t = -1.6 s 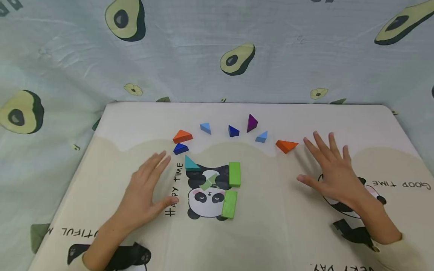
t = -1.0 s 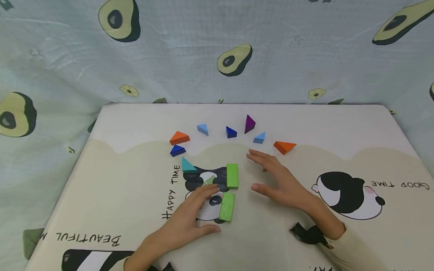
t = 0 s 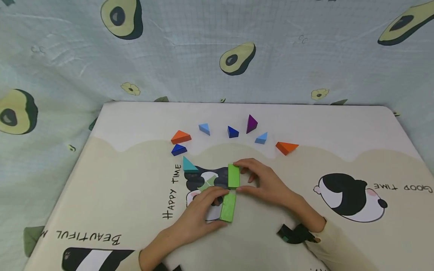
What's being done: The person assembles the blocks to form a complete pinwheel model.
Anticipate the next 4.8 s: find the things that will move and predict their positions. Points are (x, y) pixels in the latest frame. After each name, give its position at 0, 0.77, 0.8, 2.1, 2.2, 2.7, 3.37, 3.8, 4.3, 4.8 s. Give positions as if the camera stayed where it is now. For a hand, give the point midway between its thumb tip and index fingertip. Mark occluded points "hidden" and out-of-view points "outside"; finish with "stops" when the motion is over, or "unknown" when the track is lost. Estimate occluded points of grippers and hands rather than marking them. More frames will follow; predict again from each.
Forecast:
green rectangular block: (229, 207) (229, 207) (229, 207) (231, 196) stops
left hand: (226, 207) (227, 206) (227, 206) (227, 197) (228, 197) (227, 197) (227, 197) (228, 197) (230, 189) (230, 189)
right hand: (233, 177) (229, 170) (229, 170) (229, 169) (229, 170) (230, 170) (227, 176) (227, 176) (233, 166) (261, 140)

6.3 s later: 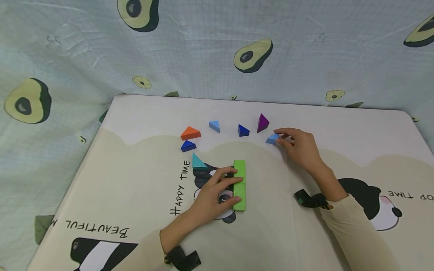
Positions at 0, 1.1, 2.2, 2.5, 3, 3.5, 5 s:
light blue triangular block: (273, 139) (255, 144) (243, 153) (243, 154) (240, 154) stops
right hand: (274, 136) (257, 143) (243, 152) (242, 152) (238, 151) stops

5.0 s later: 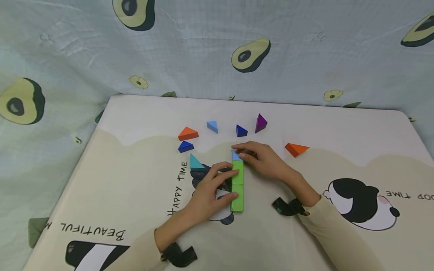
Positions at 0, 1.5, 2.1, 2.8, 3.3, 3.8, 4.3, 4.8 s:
right hand: (234, 152) (307, 146) (307, 150) (299, 152) stops

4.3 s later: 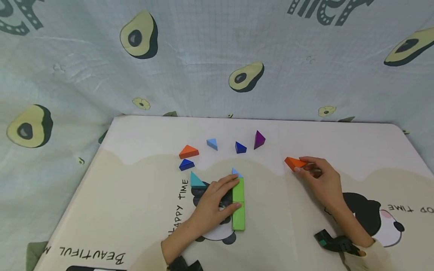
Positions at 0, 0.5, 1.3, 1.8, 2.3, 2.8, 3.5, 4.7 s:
orange triangular block: (295, 163) (295, 163) (269, 158) (256, 160) (246, 166) (243, 169) stops
right hand: (296, 165) (295, 164) (270, 159) (256, 161) (246, 167) (242, 170) stops

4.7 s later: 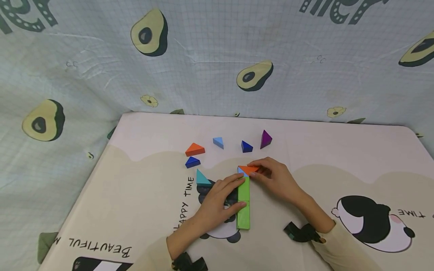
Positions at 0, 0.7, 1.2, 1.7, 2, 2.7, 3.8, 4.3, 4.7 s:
left hand: (243, 192) (243, 191) (243, 192) (243, 191) (244, 188) (247, 182) unknown
right hand: (247, 171) (248, 171) (248, 170) (249, 169) (250, 167) (252, 147) (242, 144) stops

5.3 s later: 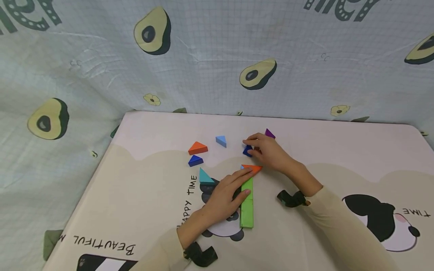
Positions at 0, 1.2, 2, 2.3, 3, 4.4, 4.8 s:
dark blue triangular block: (248, 151) (246, 160) stops
right hand: (243, 147) (243, 157) (241, 159) stops

